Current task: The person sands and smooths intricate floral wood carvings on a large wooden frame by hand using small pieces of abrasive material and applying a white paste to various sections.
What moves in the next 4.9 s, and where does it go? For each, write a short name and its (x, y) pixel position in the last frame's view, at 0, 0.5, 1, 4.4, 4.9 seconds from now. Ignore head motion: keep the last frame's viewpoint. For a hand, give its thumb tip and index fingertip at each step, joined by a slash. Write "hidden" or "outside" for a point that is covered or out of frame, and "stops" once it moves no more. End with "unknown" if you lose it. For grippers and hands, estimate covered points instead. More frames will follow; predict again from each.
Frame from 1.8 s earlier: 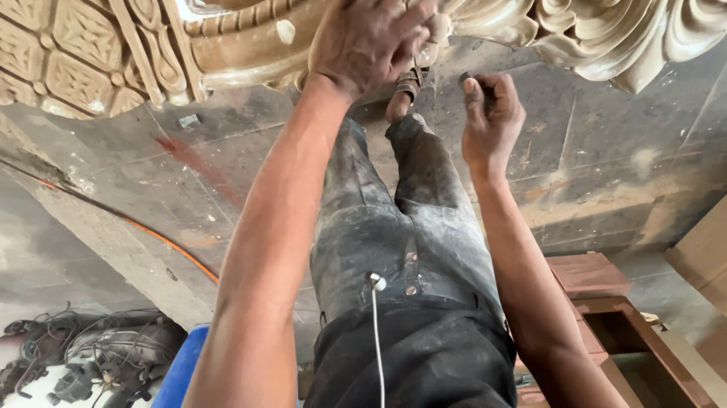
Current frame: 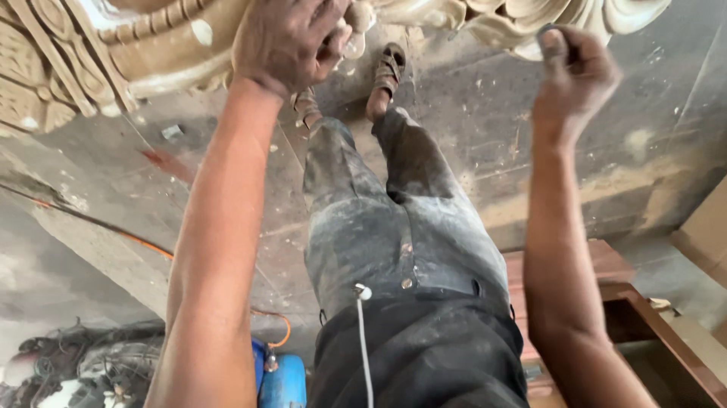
small folded piece of dark sandpaper: (546, 29) hidden hidden (515, 13) (570, 13)
right hand: (547, 33)/(545, 40) (545, 14)/(551, 15) (548, 18)/(554, 16) (515, 22)/(519, 20) (640, 11)/(629, 20)

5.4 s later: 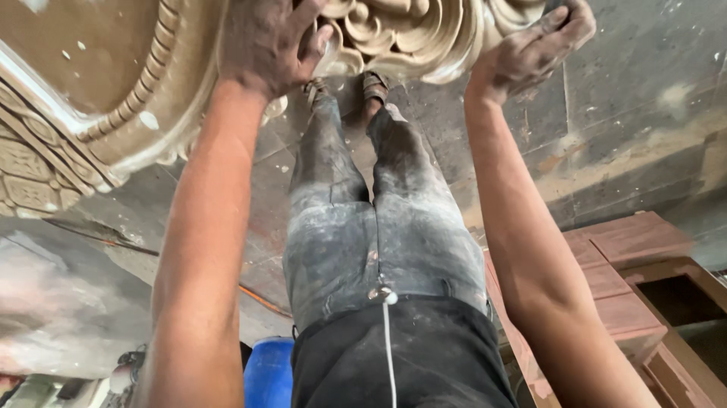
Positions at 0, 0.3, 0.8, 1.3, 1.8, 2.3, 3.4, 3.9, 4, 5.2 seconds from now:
small folded piece of dark sandpaper: (553, 8) (554, 2) (558, 2) outside outside (478, 2) outside outside outside outside
left hand: (321, 33)/outside (314, 34)/outside (326, 31)/outside (325, 43)/outside (321, 45)/(320, 1) (322, 36)/outside (333, 27)/outside (337, 26)/outside (339, 27)/outside (337, 23)/outside
right hand: (573, 11)/outside (565, 14)/(563, 4) (552, 13)/(556, 9) outside outside outside outside outside outside outside

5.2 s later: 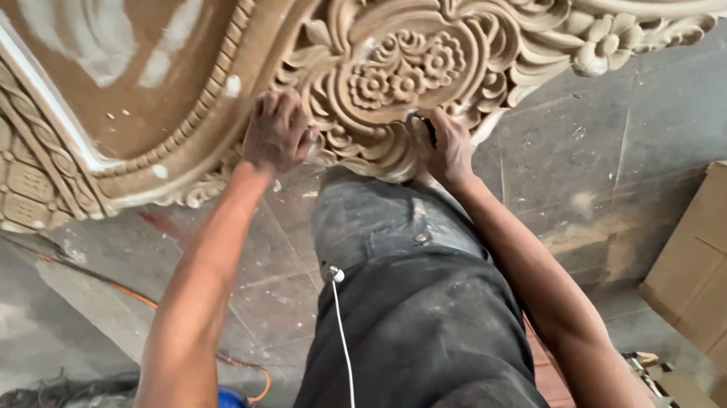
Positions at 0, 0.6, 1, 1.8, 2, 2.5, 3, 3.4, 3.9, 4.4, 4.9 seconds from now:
small folded piece of dark sandpaper: (418, 117) (552, 93) (591, 79) (709, 21) (694, 23) (655, 29) (613, 36) (516, 37) (376, 88) hidden hidden
left hand: (320, 128)/(313, 107) (458, 90)/(451, 39) (511, 95)/(511, 33) (549, 74)/(620, 41) (552, 70)/(632, 34) (572, 72)/(610, 46) (597, 47)/(598, 26) (524, 57)/(516, 36) (390, 96)/(369, 83) (186, 168)/(192, 166) (246, 157)/(245, 146)
right hand: (417, 119)/(419, 113) (555, 97)/(558, 90) (595, 83)/(598, 77) outside outside outside (628, 35)/(626, 28) (530, 45)/(525, 21) (390, 87)/(392, 73) (340, 61)/(328, 49) (339, 71)/(323, 58)

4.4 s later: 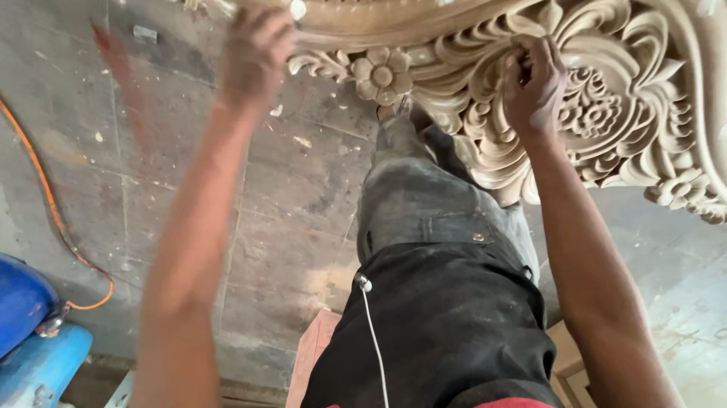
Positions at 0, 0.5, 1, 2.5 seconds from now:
left hand: (289, 32)/(296, 34) (352, 69)/(361, 60) (373, 61)/(381, 52) outside
right hand: (514, 59)/(517, 43) (507, 66)/(508, 46) (505, 66)/(509, 46) (714, 68)/outside

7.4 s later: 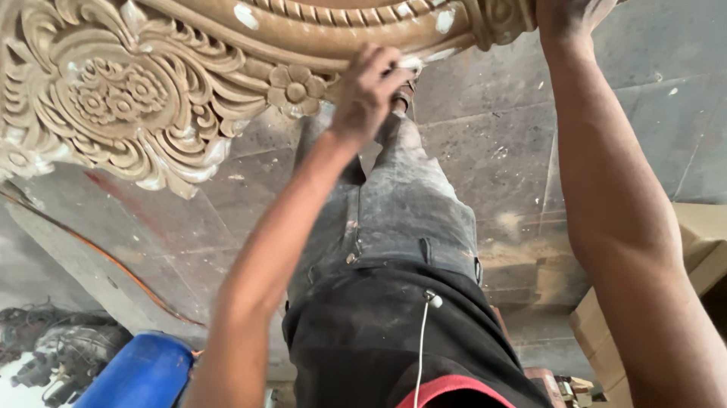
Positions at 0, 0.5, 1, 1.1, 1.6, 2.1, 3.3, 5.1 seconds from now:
left hand: (405, 76)/(413, 69) (402, 67)/(417, 66) (412, 76)/(432, 56) (404, 75)/(419, 58) (396, 84)/(405, 56) (395, 81)/(409, 58) (423, 54)/(441, 44) (388, 126)/(372, 91)

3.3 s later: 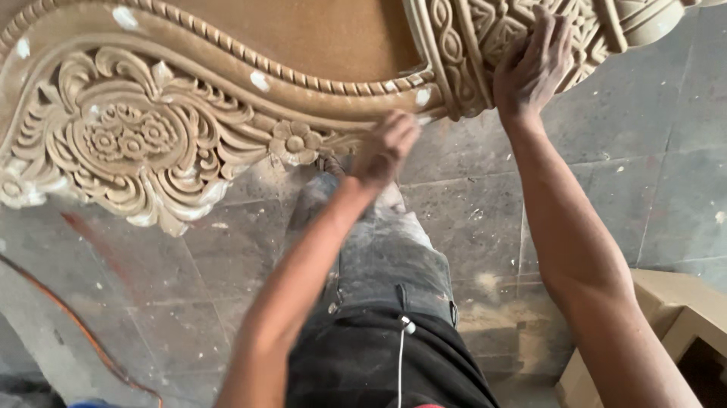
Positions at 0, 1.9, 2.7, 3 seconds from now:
left hand: (404, 125)/(419, 119) (373, 183)/(359, 152) (354, 157)/(354, 150) (361, 133)/(362, 124)
right hand: (524, 34)/(537, 7) (416, 143)/(452, 132) (383, 167)/(393, 158) (396, 160)/(406, 150)

